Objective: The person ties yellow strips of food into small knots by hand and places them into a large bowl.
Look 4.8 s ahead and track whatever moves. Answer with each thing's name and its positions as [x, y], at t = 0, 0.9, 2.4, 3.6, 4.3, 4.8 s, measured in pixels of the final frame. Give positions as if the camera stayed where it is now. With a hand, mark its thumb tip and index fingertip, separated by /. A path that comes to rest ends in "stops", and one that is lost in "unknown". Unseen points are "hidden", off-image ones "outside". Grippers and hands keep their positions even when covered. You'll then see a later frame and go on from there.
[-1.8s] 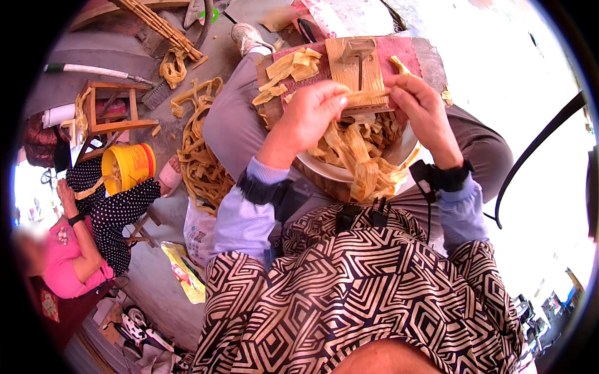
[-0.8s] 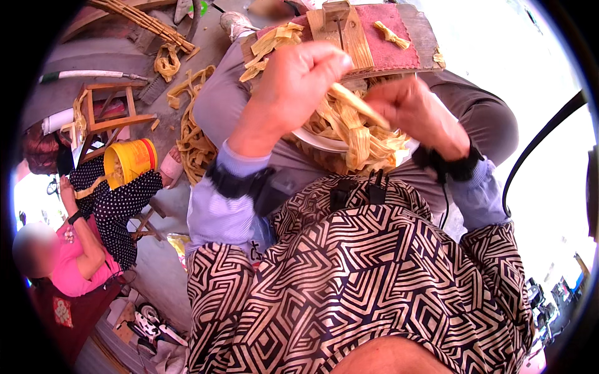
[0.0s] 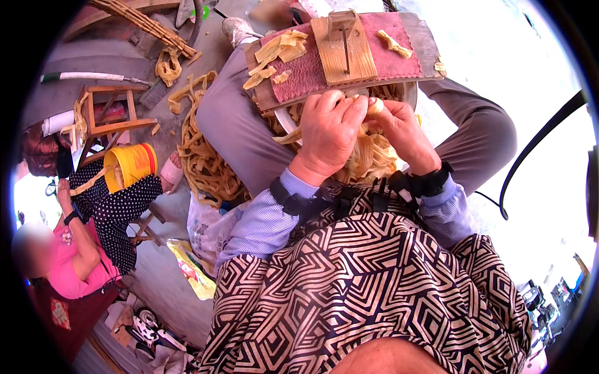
yellow tofu skin strip: [373, 107] [350, 122] [384, 122] [368, 107] [371, 98] [375, 101]
left hand: [356, 112]/[365, 98] [350, 127]/[343, 128] [368, 127]/[363, 123] [367, 117]/[373, 120] [378, 125]/[384, 99] [358, 115]/[360, 105]
right hand: [367, 103]/[357, 111] [411, 77]/[406, 68] [405, 122]/[402, 121] [373, 70]/[386, 78] [373, 99]/[365, 85] [375, 104]/[374, 100]

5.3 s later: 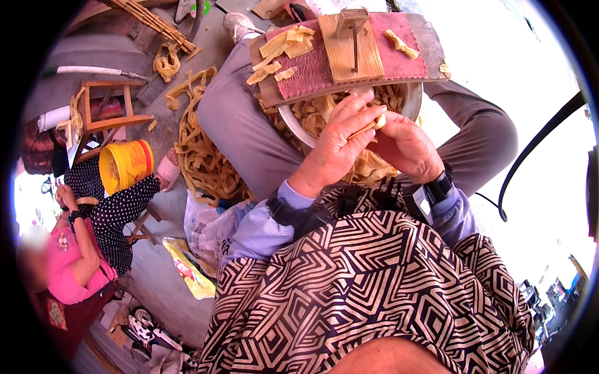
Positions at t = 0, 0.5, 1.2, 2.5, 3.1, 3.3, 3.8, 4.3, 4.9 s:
yellow tofu skin strip: [376, 123] [377, 102] [384, 102] [376, 113] [380, 101] [377, 113] [361, 63] [313, 44] [306, 57]
long yellow tofu skin strip: hidden hidden hidden hidden hidden [336, 137] [336, 137] [336, 137] [351, 134]
left hand: [372, 133]/[380, 108] [372, 107]/[372, 107] [377, 105]/[383, 91] [356, 124]/[356, 113] [367, 105]/[371, 113] [364, 113]/[368, 119] [345, 63]/[348, 63] [307, 44]/[304, 37] [343, 130]/[335, 134]
right hand: [382, 117]/[365, 114] [378, 119]/[374, 109] [385, 113]/[381, 108] [399, 109]/[400, 109] [390, 98]/[382, 79] [397, 108]/[393, 110] [384, 61]/[382, 57] [388, 95]/[388, 88] [352, 165]/[349, 150]

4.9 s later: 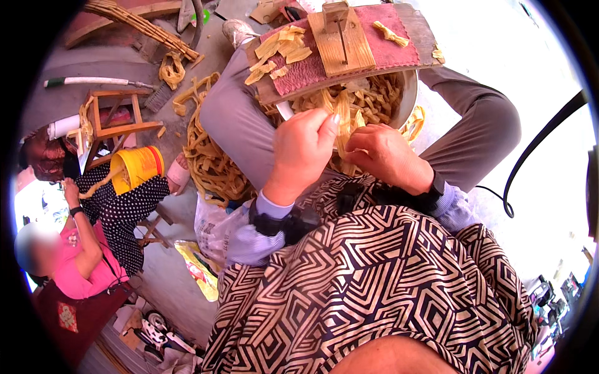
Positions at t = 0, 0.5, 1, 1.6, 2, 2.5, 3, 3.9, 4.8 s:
long yellow tofu skin strip: [343, 126] [379, 174] [322, 199] [353, 168] [371, 152] [430, 140] [404, 130] [381, 74] [381, 86]
left hand: [340, 125]/[333, 130] [365, 178]/[363, 180] [208, 265]/[249, 246] [201, 128]/[203, 126] [213, 127]/[207, 124] [409, 160]/[419, 152] [396, 149]/[403, 139] [387, 103]/[394, 96] [371, 108]/[381, 118]
right hand: [352, 160]/[348, 146] [365, 159]/[355, 139] [340, 236]/[320, 147] [443, 208]/[448, 201] [458, 194]/[462, 188] [429, 166]/[436, 151] [414, 115]/[405, 130] [392, 73]/[382, 69] [394, 87]/[394, 79]

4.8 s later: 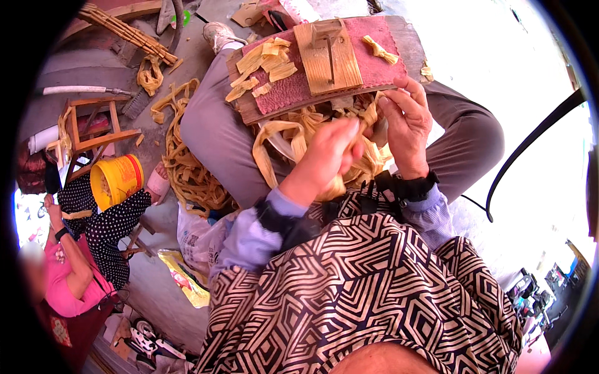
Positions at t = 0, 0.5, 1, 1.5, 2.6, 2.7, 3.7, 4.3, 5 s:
long yellow tofu skin strip: [370, 114] [358, 130] [361, 147] [336, 69] [348, 154] [349, 150] [368, 117] [361, 130] [337, 124]
left hand: [355, 126]/[365, 136] [336, 136]/[333, 135] [347, 152]/[342, 161] [320, 70]/[318, 69] [347, 155]/[350, 154] [356, 156]/[359, 154] [365, 140]/[372, 134] [361, 140]/[364, 111] [322, 136]/[325, 135]
right hand: [379, 104]/[380, 97] [379, 137]/[384, 132] [377, 153]/[375, 142] [359, 69]/[360, 63] [359, 137]/[354, 111] [352, 146]/[347, 125] [368, 119]/[362, 107] [359, 130]/[350, 130] [365, 116]/[362, 117]

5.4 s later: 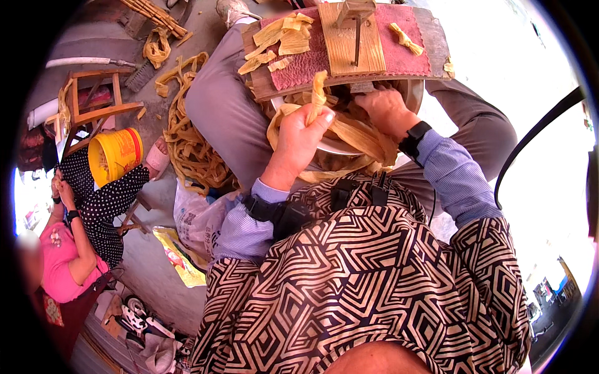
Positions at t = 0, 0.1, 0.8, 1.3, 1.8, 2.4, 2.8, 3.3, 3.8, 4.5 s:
long yellow tofu skin strip: [318, 95] [311, 92] [393, 121] [392, 114] [370, 95] [352, 60] [333, 62] [360, 119] [382, 89] [385, 91]
left hand: [329, 114]/[332, 116] [329, 110]/[335, 111] [381, 141]/[369, 140] [390, 139]/[385, 154] [360, 104]/[350, 101] [337, 65]/[339, 72] [333, 61]/[322, 67] [364, 83]/[364, 95] [380, 113]/[389, 108] [381, 97]/[380, 86]
right hand: [371, 109]/[364, 105] [371, 111]/[365, 106] [384, 145]/[389, 133] [396, 138]/[394, 140] [398, 91]/[393, 65] [387, 64]/[383, 59] [390, 63]/[389, 55] [369, 112]/[375, 120] [383, 93]/[377, 79] [378, 102]/[374, 94]

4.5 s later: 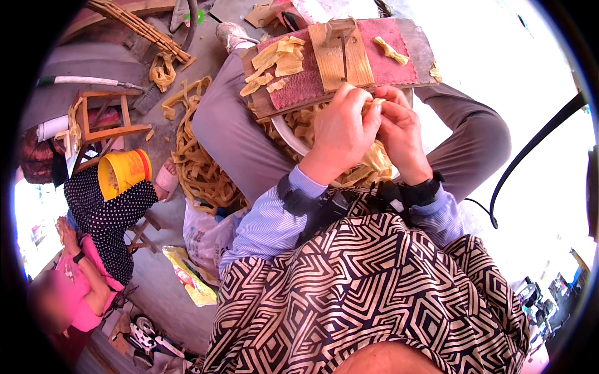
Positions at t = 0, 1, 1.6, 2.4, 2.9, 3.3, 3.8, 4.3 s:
long yellow tofu skin strip: [376, 103] [366, 113] [327, 65] [327, 110] [358, 169] [367, 107] [361, 134] [368, 112]
left hand: [372, 110]/[371, 99] [355, 115]/[352, 120] [321, 66]/[317, 61] [338, 122]/[344, 123] [363, 133]/[368, 143] [369, 131]/[377, 117] [355, 144]/[360, 123] [360, 126]/[366, 135]
right hand: [370, 115]/[366, 107] [383, 107]/[378, 109] [373, 76]/[370, 68] [376, 124]/[373, 115] [357, 178]/[362, 178] [363, 115]/[357, 96] [358, 131]/[344, 137] [369, 119]/[371, 110]

